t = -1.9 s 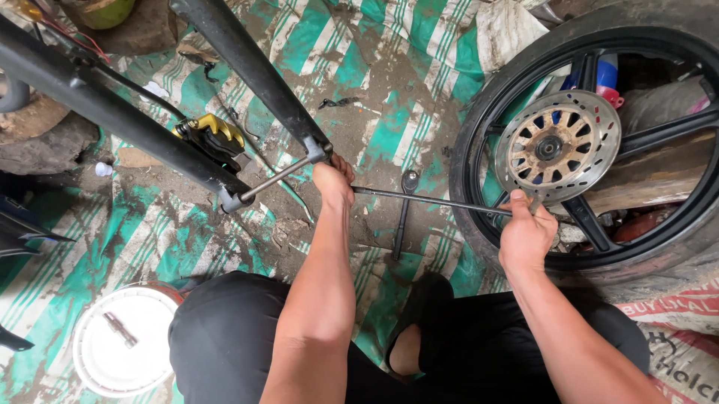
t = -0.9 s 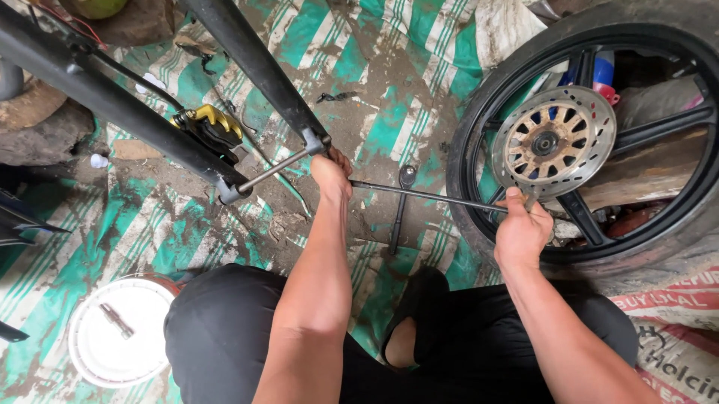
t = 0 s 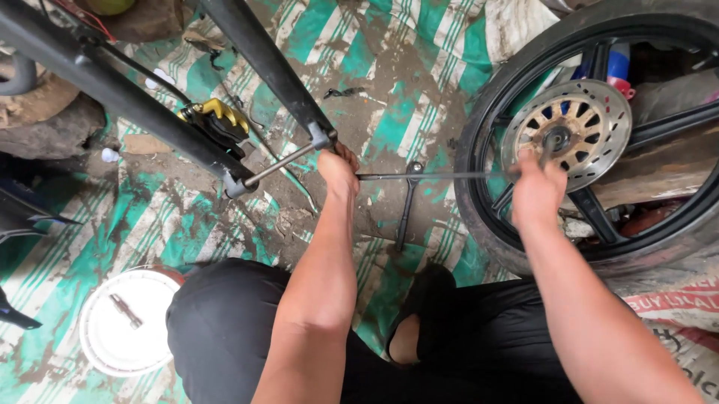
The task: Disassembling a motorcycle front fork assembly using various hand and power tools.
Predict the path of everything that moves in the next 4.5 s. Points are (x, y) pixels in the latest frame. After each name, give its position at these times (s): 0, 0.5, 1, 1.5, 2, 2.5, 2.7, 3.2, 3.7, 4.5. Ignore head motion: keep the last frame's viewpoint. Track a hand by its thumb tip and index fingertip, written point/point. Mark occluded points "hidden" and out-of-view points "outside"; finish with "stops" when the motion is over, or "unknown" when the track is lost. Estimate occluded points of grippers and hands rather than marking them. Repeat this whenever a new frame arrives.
T-handle socket wrench: (444, 175) (436, 98) (433, 84) (456, 69) (412, 93) (351, 121) stops
black L-shaped Allen key: hidden (341, 156) (341, 155) (346, 161) (342, 163) (405, 139) (403, 143) (393, 178) (410, 174) (412, 198)
left hand: (335, 145)/(339, 154) (333, 135)/(337, 152) (327, 133)/(335, 151) (333, 144)/(337, 155) (326, 155)/(346, 181) (394, 147)/(402, 159) (390, 160)/(395, 161) (388, 166)/(407, 181) (379, 166)/(377, 161) (402, 186)/(394, 167)
right hand: (527, 150)/(515, 164) (502, 56)/(488, 85) (493, 45)/(484, 73) (532, 31)/(518, 41) (440, 77)/(451, 89) (393, 172)/(396, 165) (397, 125)/(380, 110) (407, 165)/(390, 150) (411, 156)/(401, 150) (400, 181)/(391, 187)

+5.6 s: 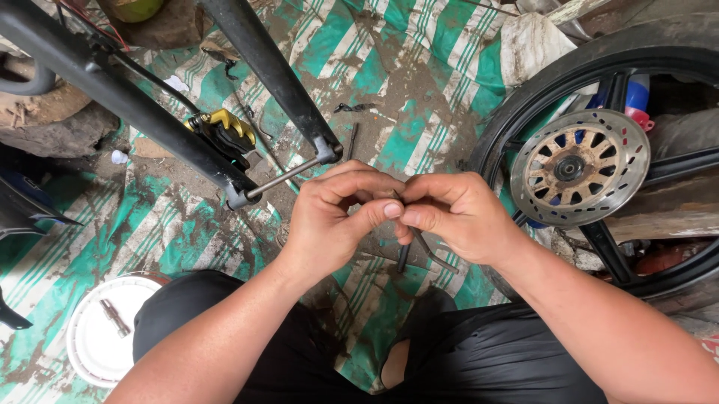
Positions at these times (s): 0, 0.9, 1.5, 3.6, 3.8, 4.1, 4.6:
black L-shaped Allen key: (420, 238) (417, 238) (416, 241) hidden hidden (67, 391) (89, 354)
left hand: (401, 207)/(400, 188) (394, 200)/(399, 183) (392, 197)/(402, 186) (268, 99)/(269, 59) outside (22, 330)/(30, 330) (102, 344)/(84, 339)
right hand: (404, 216)/(401, 215) (402, 222)/(399, 210) (401, 226)/(402, 209) (472, 142)/(458, 133) (496, 133)/(477, 126) (471, 136)/(459, 138) (455, 152)/(443, 154)

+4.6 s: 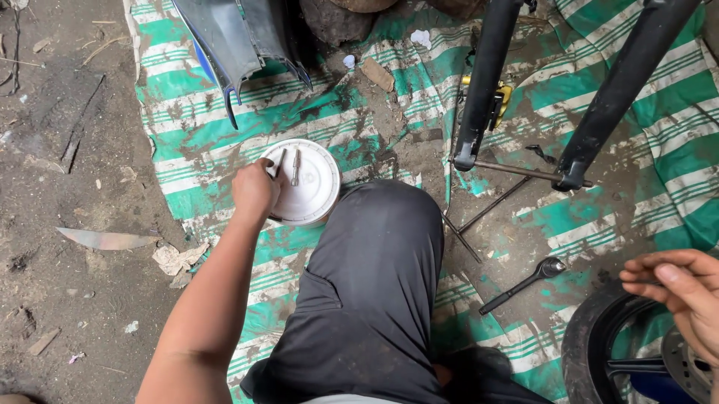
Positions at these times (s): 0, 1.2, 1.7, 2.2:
black L-shaped Allen key: (274, 180) (281, 172) (294, 198) hidden
left hand: (278, 180)/(271, 167) (295, 173)/(284, 177) (328, 138)/(329, 126) (520, 177)/(539, 158)
right hand: (667, 268)/(648, 260) (637, 277)/(626, 269) (640, 280)/(635, 272) (633, 286)/(627, 277)

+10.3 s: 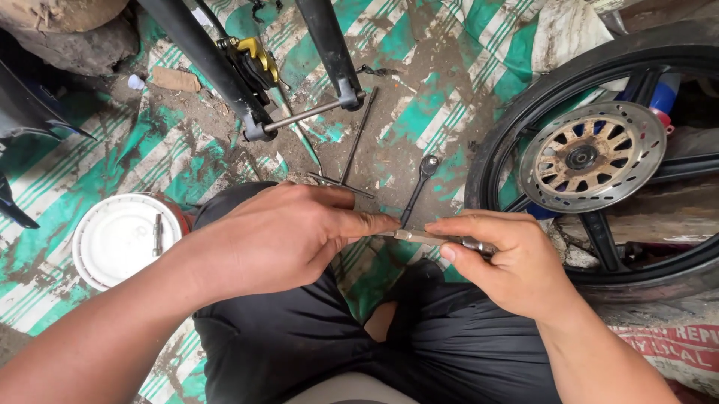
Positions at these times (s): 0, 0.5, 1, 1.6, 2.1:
black L-shaped Allen key: (382, 233) (85, 222) (113, 256) (140, 242) (140, 242)
long hex bit socket with chrome base: (444, 239) (440, 195) (445, 195) (467, 201) (448, 194)
left hand: (325, 238)/(394, 224) (81, 211)/(68, 185) (104, 229)/(86, 232) (386, 147)/(393, 114) (461, 180)/(459, 166)
right hand: (449, 249)/(434, 227) (459, 223)/(433, 186) (468, 229)/(436, 184) (494, 231)/(453, 191) (466, 230)/(438, 202)

